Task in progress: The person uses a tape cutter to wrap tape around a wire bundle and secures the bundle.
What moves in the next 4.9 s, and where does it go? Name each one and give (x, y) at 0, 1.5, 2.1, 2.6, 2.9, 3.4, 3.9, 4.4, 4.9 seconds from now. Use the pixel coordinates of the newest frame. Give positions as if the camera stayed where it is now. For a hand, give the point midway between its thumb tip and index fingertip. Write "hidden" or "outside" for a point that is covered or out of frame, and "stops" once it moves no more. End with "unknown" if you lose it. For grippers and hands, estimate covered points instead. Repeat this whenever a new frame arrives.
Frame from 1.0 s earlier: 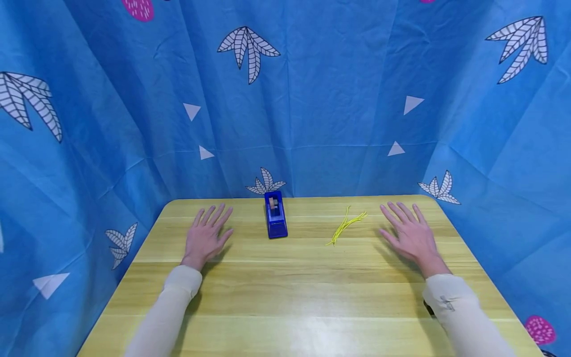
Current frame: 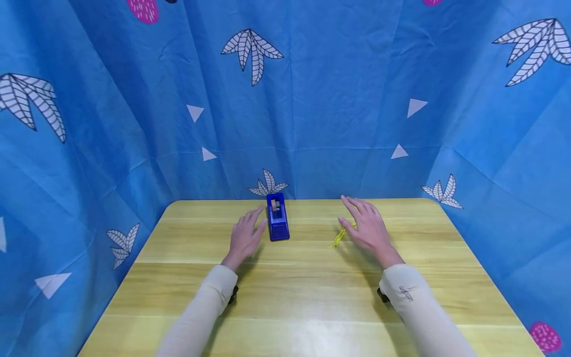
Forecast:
right hand: (342, 208) (290, 206) (285, 213) (282, 218) (281, 219) (279, 219) (279, 219) (278, 220) (284, 211)

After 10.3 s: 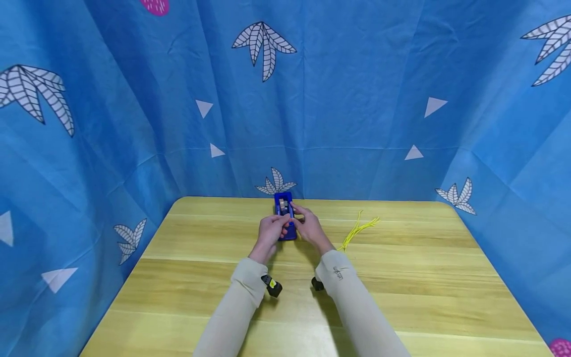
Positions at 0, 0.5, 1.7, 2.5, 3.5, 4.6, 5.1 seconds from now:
clear tape strip: (285, 212) (285, 213) (286, 217) (286, 220) (288, 227) (289, 235) (289, 240)
left hand: (291, 217) (291, 218) (291, 224) (293, 231) (294, 242) (298, 257) (299, 266)

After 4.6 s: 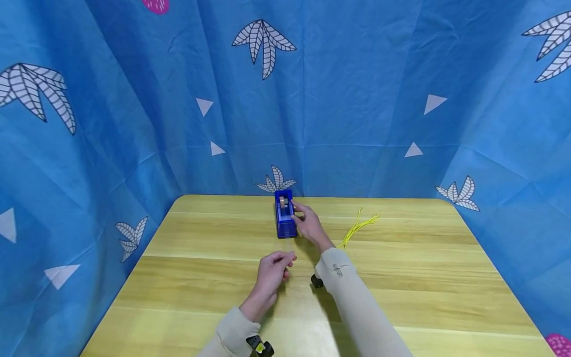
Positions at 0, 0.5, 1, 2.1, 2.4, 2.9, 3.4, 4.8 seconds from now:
clear tape strip: (289, 232) (289, 237) (290, 240) (292, 252) (293, 254) stops
left hand: (298, 254) (299, 263) (303, 270) (310, 293) (311, 297) (309, 299) stops
right hand: (294, 207) (294, 207) (294, 206) (294, 206) (294, 206) (294, 207) (294, 206) (336, 209)

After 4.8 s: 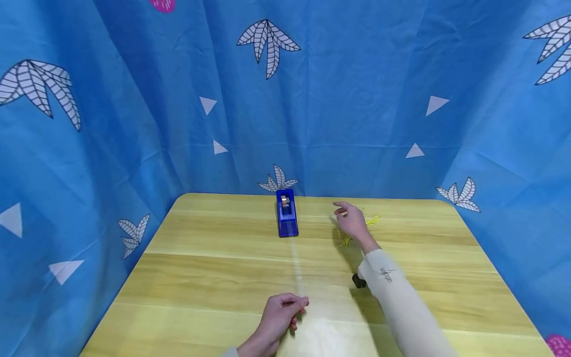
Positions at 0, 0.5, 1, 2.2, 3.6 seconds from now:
yellow wire bundle: (366, 224) (366, 224) (359, 226) (356, 232) (353, 235)
right hand: (337, 209) (364, 219) (357, 223) (358, 229) (355, 236)

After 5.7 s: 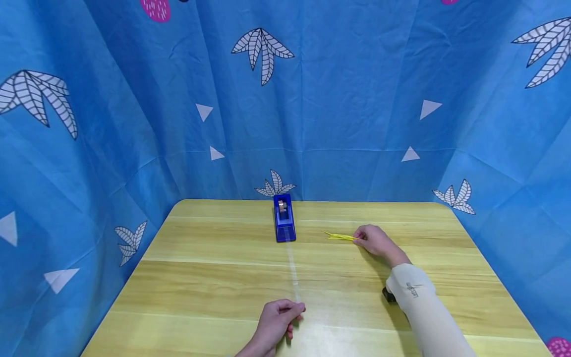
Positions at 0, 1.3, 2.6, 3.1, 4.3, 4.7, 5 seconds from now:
yellow wire bundle: (352, 239) (354, 237) (351, 236) (352, 236) (347, 231) (339, 235) (332, 239)
right hand: (355, 240) (354, 239) (351, 238) (351, 239) (346, 234) (340, 238) (334, 243)

